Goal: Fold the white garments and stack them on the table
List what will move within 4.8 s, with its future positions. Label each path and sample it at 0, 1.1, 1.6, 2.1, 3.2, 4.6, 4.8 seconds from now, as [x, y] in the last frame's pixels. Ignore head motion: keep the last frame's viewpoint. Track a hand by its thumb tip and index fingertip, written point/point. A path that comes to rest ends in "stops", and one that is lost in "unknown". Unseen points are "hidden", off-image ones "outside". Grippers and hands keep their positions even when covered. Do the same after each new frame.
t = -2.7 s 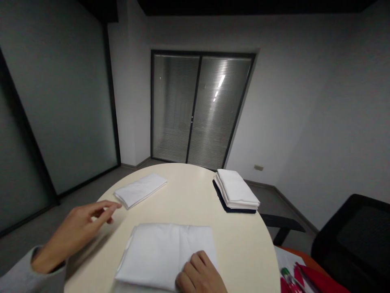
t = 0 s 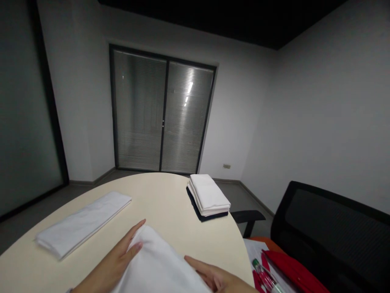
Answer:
folded white garment: [157, 269] [207, 188] [209, 186] [205, 187] [209, 187] stops
white button-up shirt: [85, 224] [85, 224] [85, 224] [85, 224] [135, 247] [130, 240] [131, 241]
right hand: outside/[182, 262] [209, 180]/[210, 181] [213, 177]/[216, 176] [210, 176]/[210, 170] [178, 215]/[175, 214] [160, 251]/[156, 232] [160, 250]/[156, 232]

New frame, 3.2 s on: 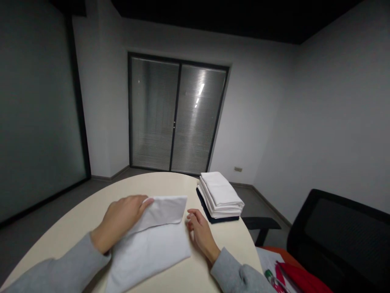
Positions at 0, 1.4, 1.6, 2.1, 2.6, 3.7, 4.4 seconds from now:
white button-up shirt: [150, 238] [146, 232] [146, 233] [147, 227] [148, 232] [146, 243] [156, 241]
left hand: [150, 199]/[147, 204] [163, 226]/[168, 220] [162, 221]/[166, 211] [155, 188]/[159, 183] [161, 210]/[162, 202] [160, 205]/[163, 198] [156, 206]/[157, 204]
right hand: [189, 214]/[186, 212] [172, 246]/[168, 228] [171, 245]/[168, 228] [172, 247]/[169, 228] [175, 231]/[183, 210] outside [196, 220]/[199, 219]

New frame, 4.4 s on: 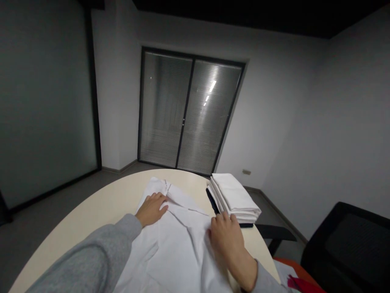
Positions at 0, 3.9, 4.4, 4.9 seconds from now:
white button-up shirt: [168, 243] [163, 228] [164, 228] [160, 230]
left hand: [166, 206]/[167, 203] [158, 183]/[159, 184] [168, 186]/[167, 181] [150, 206]/[148, 196]

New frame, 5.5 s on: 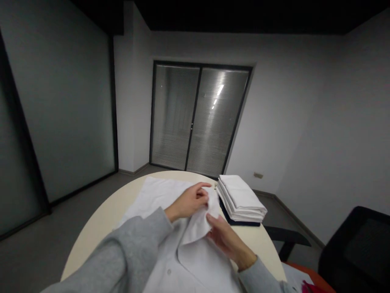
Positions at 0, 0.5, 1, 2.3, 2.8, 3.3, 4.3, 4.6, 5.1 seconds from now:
white button-up shirt: [174, 236] [174, 249] [166, 251] [172, 230] [172, 235] [170, 236] [168, 234] [167, 235] [162, 228]
left hand: [203, 203]/[207, 191] [175, 242]/[178, 232] [121, 200]/[124, 201] outside outside outside [102, 164]/[103, 159] [156, 196]/[159, 182] [158, 259]/[169, 236]
right hand: [205, 218]/[201, 210] [279, 239]/[280, 239] unknown

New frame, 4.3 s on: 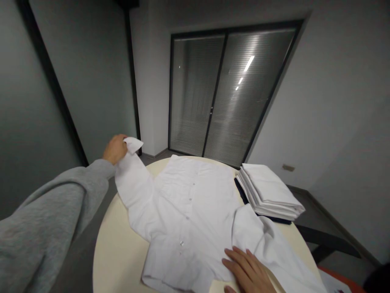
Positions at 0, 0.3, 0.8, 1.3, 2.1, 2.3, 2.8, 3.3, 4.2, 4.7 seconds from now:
white button-up shirt: [188, 213] [188, 215] [182, 208] [180, 211] [177, 205] [183, 199] [187, 198] [184, 205] stops
left hand: [127, 144]/[128, 140] [176, 177]/[179, 164] [179, 234]/[189, 216] [176, 238]/[186, 218] [232, 198]/[230, 187] [234, 193]/[228, 184] [237, 192]/[235, 181] [225, 285]/[238, 259] unknown

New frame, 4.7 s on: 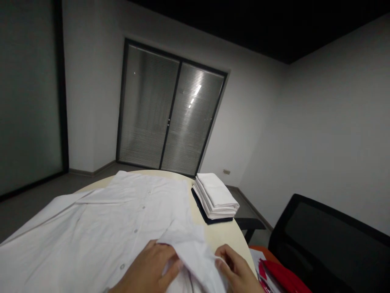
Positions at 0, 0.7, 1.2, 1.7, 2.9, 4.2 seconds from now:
white button-up shirt: [135, 234] [129, 240] [129, 239] [139, 236] [144, 231] [149, 240]
left hand: [178, 267]/[183, 262] [133, 200]/[128, 200] [118, 204]/[117, 199] [119, 191]/[110, 180] [147, 198]/[143, 201] [160, 208]/[159, 202]
right hand: [216, 259]/[217, 262] [147, 240]/[146, 215] [168, 282]/[164, 249] [182, 281]/[174, 252] [196, 287]/[189, 249] [224, 283]/[212, 265]

